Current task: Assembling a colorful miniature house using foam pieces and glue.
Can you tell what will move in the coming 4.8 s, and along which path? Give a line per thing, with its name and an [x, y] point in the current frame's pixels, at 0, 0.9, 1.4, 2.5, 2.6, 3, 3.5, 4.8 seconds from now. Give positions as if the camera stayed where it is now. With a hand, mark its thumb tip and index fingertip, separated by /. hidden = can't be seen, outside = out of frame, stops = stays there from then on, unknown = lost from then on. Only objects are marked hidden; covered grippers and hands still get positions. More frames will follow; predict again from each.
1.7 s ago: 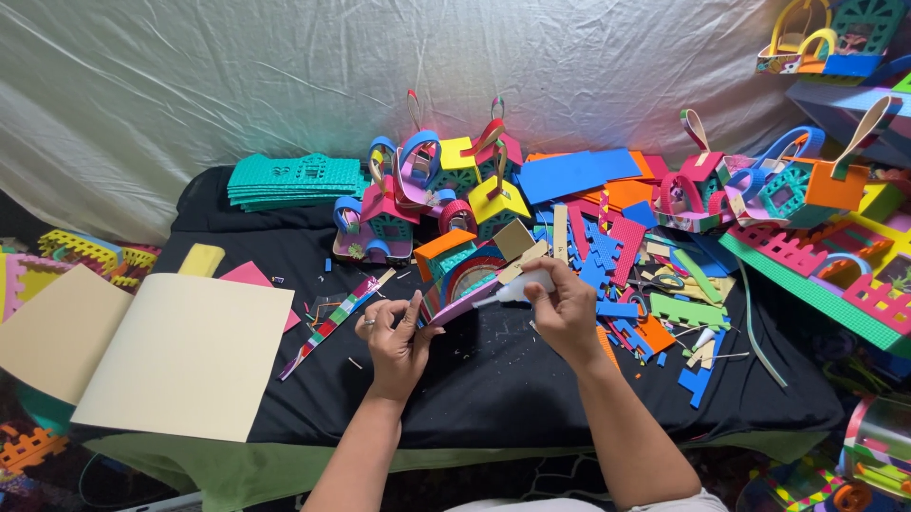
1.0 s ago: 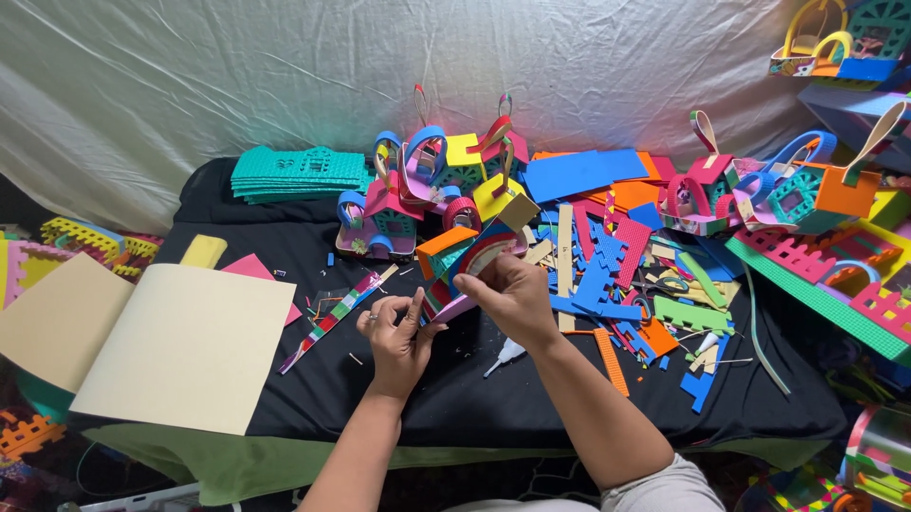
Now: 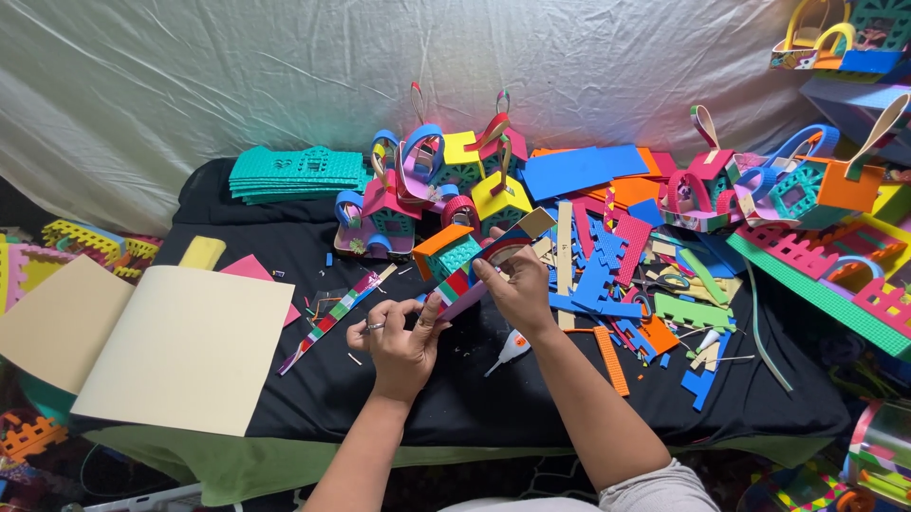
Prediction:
left hand: [445, 323]/[441, 297] [449, 325]/[444, 296] [451, 325]/[445, 296] [453, 329]/[447, 299] [452, 331]/[446, 300] [459, 336]/[457, 308] [457, 342]/[459, 309] [443, 323]/[420, 298]
right hand: [476, 262]/[479, 263] [476, 266]/[480, 259] [474, 265]/[478, 254] [463, 287]/[480, 267] [460, 289]/[480, 268] [470, 285]/[482, 266] [473, 299]/[487, 272] [457, 323]/[466, 307]

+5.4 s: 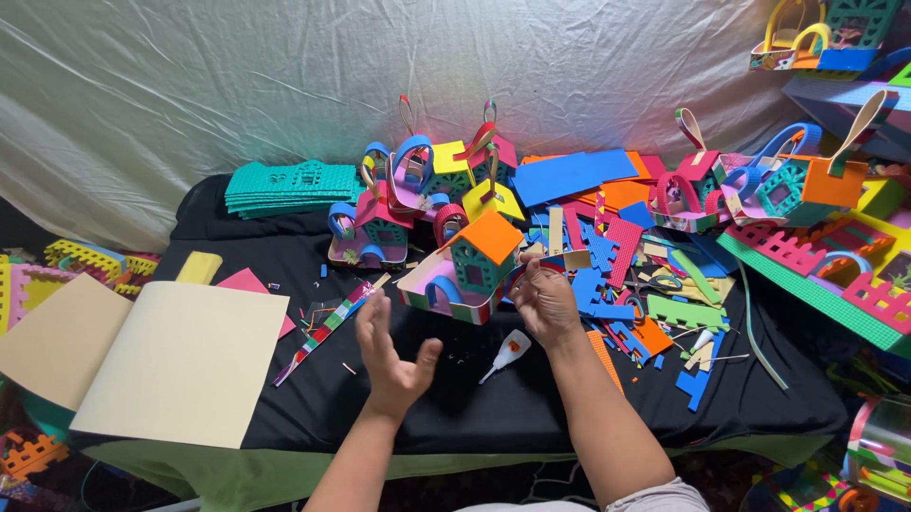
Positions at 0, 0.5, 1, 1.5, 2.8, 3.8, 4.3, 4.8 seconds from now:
foam house with orange roof and striped trim: [467, 270] [476, 274] [452, 276] [470, 261] [459, 261] stops
left hand: [439, 341]/[389, 300] [437, 269]/[438, 246] [379, 259]/[412, 247] [447, 302]/[442, 285] [469, 304]/[454, 288] [465, 306]/[455, 286] [462, 306]/[459, 282] [460, 307]/[462, 279]
right hand: [532, 251]/[519, 256] [519, 258]/[521, 249] [486, 279]/[501, 265] [496, 265]/[500, 274] [474, 282]/[482, 285] [479, 279]/[484, 283] stops

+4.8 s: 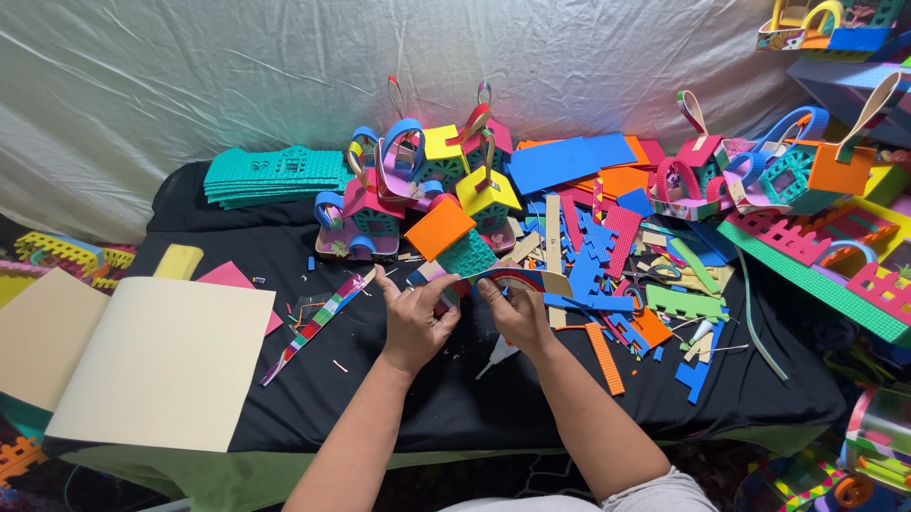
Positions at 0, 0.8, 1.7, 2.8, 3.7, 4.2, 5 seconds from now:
foam house with orange roof and striped trim: [453, 249] [452, 245] [450, 244] [453, 243] [461, 255] [451, 313] [450, 317]
left hand: [456, 303]/[457, 275] [461, 303]/[451, 282] [462, 301]/[459, 284] [458, 301]/[464, 297] [457, 309]/[454, 282] [443, 314]/[439, 286] [445, 328]/[432, 312]
right hand: [478, 274]/[480, 285] [481, 255]/[483, 259] [479, 256]/[488, 263] [454, 276]/[479, 249] [482, 294]/[495, 251] [490, 281]/[555, 233] [444, 318]/[443, 317]

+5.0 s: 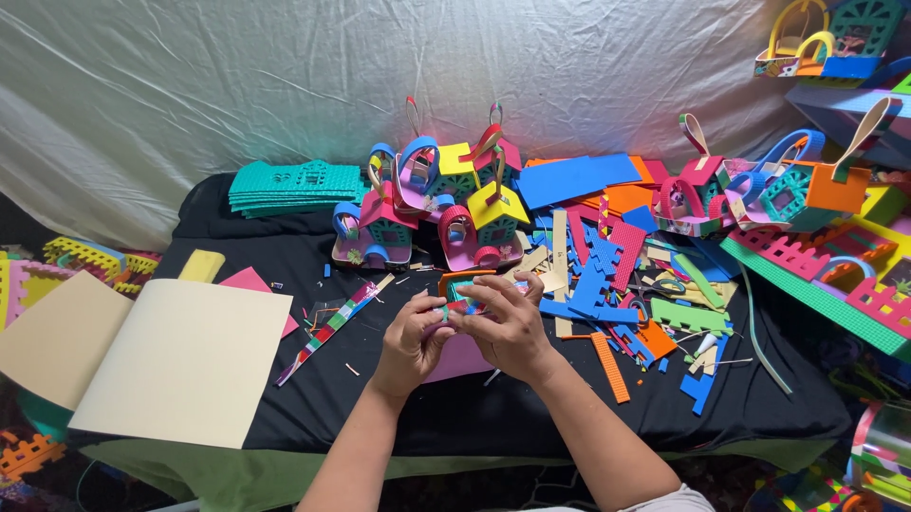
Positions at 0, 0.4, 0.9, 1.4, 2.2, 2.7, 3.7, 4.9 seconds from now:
foam house with orange roof and striped trim: [461, 321] [477, 302] [472, 301] [472, 302] [472, 304] [470, 303] stops
small scissors with dark handles: [665, 284] [665, 284] [665, 284] [665, 284] [665, 284] [665, 284] [643, 290] [525, 365]
left hand: [456, 331]/[444, 316] [460, 337]/[443, 322] [462, 333]/[464, 316] [465, 326]/[462, 297] [473, 306]/[466, 283] [475, 306]/[465, 280] [456, 286]/[465, 281] [459, 346]/[448, 312]
right hand: [455, 322]/[454, 321] [519, 310]/[587, 262] [526, 303]/[586, 255] [523, 306]/[571, 251] [553, 319]/[549, 300] [627, 322]/[628, 317] [639, 297]/[654, 287] [516, 395]/[521, 353]

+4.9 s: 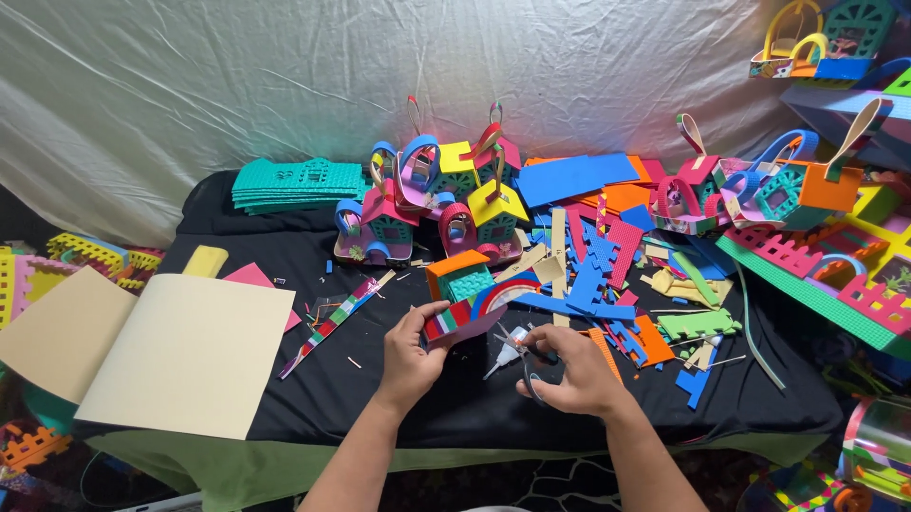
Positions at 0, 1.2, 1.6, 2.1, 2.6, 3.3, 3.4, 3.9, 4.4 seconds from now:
foam house with orange roof and striped trim: [464, 299] [476, 291] [476, 290] [470, 288] [468, 289] [470, 288] [473, 287] [471, 274] [472, 275]
small scissors with dark handles: [525, 356] [510, 351] [507, 353] [500, 354] [498, 354] [497, 353] [498, 355] [511, 369] [517, 377]
left hand: [460, 339]/[449, 305] [482, 337]/[476, 318] [480, 337]/[473, 316] [476, 330]/[468, 312] [474, 330]/[466, 311] [477, 330]/[468, 311] [478, 329]/[470, 309] [474, 325]/[455, 298] [471, 320]/[458, 301]
right hand: [516, 387]/[521, 346] [509, 363]/[511, 331] [497, 369]/[502, 338] [482, 367]/[492, 334] [479, 365]/[490, 335] [480, 366]/[491, 335] [479, 369]/[490, 338] [531, 387]/[526, 372] [497, 298]/[507, 289]

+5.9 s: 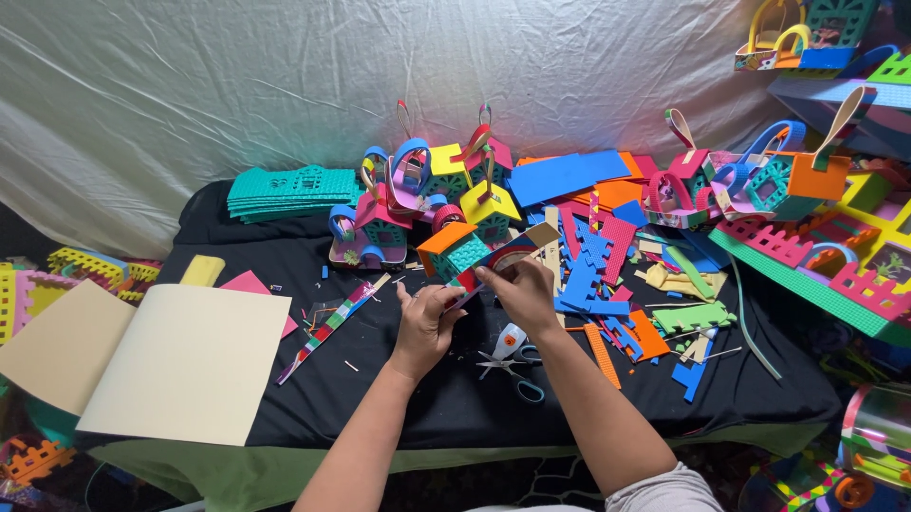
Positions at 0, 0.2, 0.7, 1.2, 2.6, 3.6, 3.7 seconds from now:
foam house with orange roof and striped trim: [460, 265] [460, 263] [463, 261] [463, 261] [453, 294] [453, 304] [452, 304]
small white glue bottle: [508, 343] [508, 343] [508, 343] [508, 343] [508, 339] [551, 306] [548, 283]
left hand: [466, 312]/[464, 290] [463, 309]/[467, 290] [460, 310]/[469, 295] [461, 312]/[467, 301] [462, 268]/[450, 251] [445, 248]/[451, 257] [443, 248]/[448, 258]
right hand: [477, 266]/[487, 277] [477, 269]/[490, 279] [480, 271]/[495, 271] [480, 271]/[496, 269] [523, 347]/[521, 326] [538, 319]/[541, 297] [542, 289]/[540, 269]

